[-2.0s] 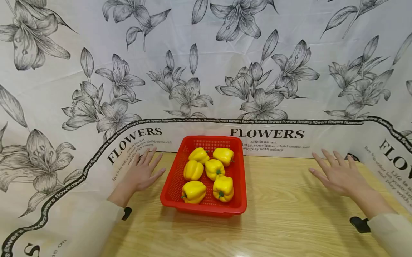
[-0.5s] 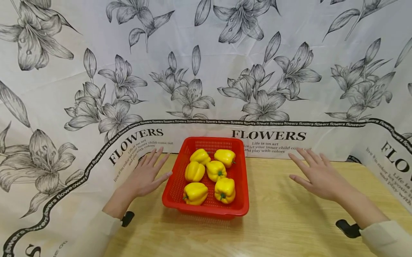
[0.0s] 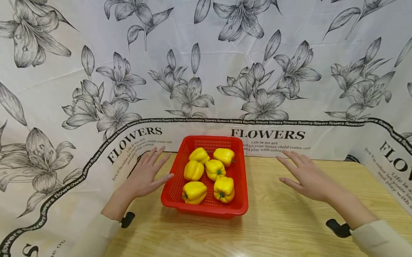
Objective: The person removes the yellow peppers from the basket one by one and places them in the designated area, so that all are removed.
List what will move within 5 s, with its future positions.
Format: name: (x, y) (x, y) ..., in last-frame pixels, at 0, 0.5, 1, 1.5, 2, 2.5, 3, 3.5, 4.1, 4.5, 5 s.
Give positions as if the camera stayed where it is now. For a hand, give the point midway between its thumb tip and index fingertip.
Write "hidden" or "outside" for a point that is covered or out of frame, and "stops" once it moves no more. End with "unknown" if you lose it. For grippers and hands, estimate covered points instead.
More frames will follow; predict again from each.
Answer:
left hand: (178, 164) (182, 171) (186, 179) (189, 184) (190, 185) (188, 184) stops
right hand: (283, 167) (269, 169) (256, 171) (244, 176) (234, 181) (230, 184) (229, 188) (229, 189) (226, 191) (226, 187) (223, 183)

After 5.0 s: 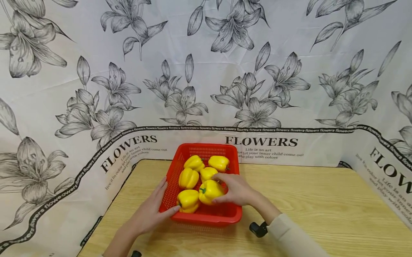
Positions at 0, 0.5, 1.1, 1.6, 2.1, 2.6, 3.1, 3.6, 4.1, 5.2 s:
yellow bell pepper: (210, 192) (211, 180) (224, 167) (237, 163) (242, 161) (249, 160) (250, 166) stops
right hand: (217, 190) (221, 177) (235, 161) (247, 157) (252, 157) (259, 156) (258, 161) (258, 166) (257, 162) (265, 164)

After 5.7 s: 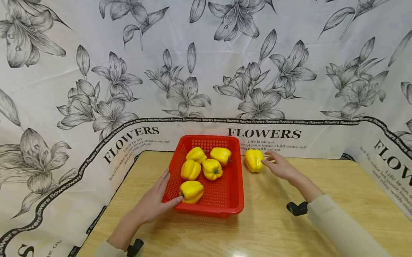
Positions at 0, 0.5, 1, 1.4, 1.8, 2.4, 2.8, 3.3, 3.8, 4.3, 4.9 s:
yellow bell pepper: (192, 191) (192, 191) (192, 191) (192, 191) (192, 191) (192, 191) (190, 192) (191, 193) (193, 193) (196, 190) (208, 179)
right hand: (268, 157) (257, 160) (244, 164) (230, 169) (213, 178) (199, 185) (195, 188) (195, 194) (197, 194) (200, 187) (213, 171)

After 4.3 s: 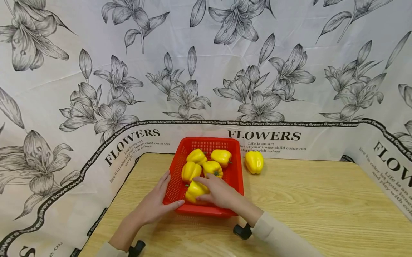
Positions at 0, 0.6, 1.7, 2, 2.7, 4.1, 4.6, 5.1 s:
yellow bell pepper: (197, 191) (209, 181) (238, 164) (248, 163) (269, 159) (276, 161) stops
right hand: (201, 188) (214, 172) (245, 156) (256, 155) (281, 152) (287, 154) stops

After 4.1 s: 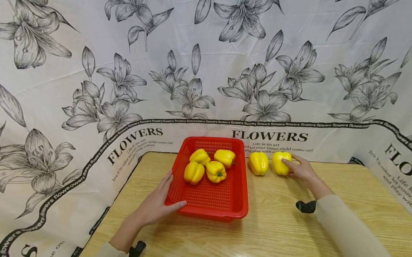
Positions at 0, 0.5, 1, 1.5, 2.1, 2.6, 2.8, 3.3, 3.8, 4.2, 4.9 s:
right hand: (293, 156) (294, 156) (295, 157) (296, 157) (304, 155) (292, 154) (284, 153) (258, 154) (225, 154) (206, 163) (197, 168)

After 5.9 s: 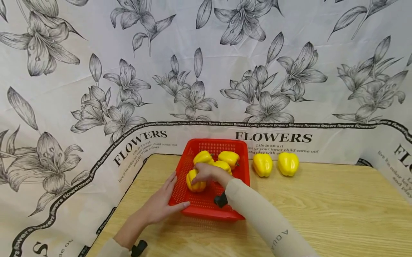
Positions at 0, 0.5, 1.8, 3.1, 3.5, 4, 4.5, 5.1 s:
yellow bell pepper: (196, 181) (191, 169) (221, 167) (251, 171) (257, 172) (270, 174) (299, 171) (314, 168)
right hand: (198, 176) (196, 167) (226, 161) (257, 167) (263, 169) (276, 170) (304, 166) (319, 164)

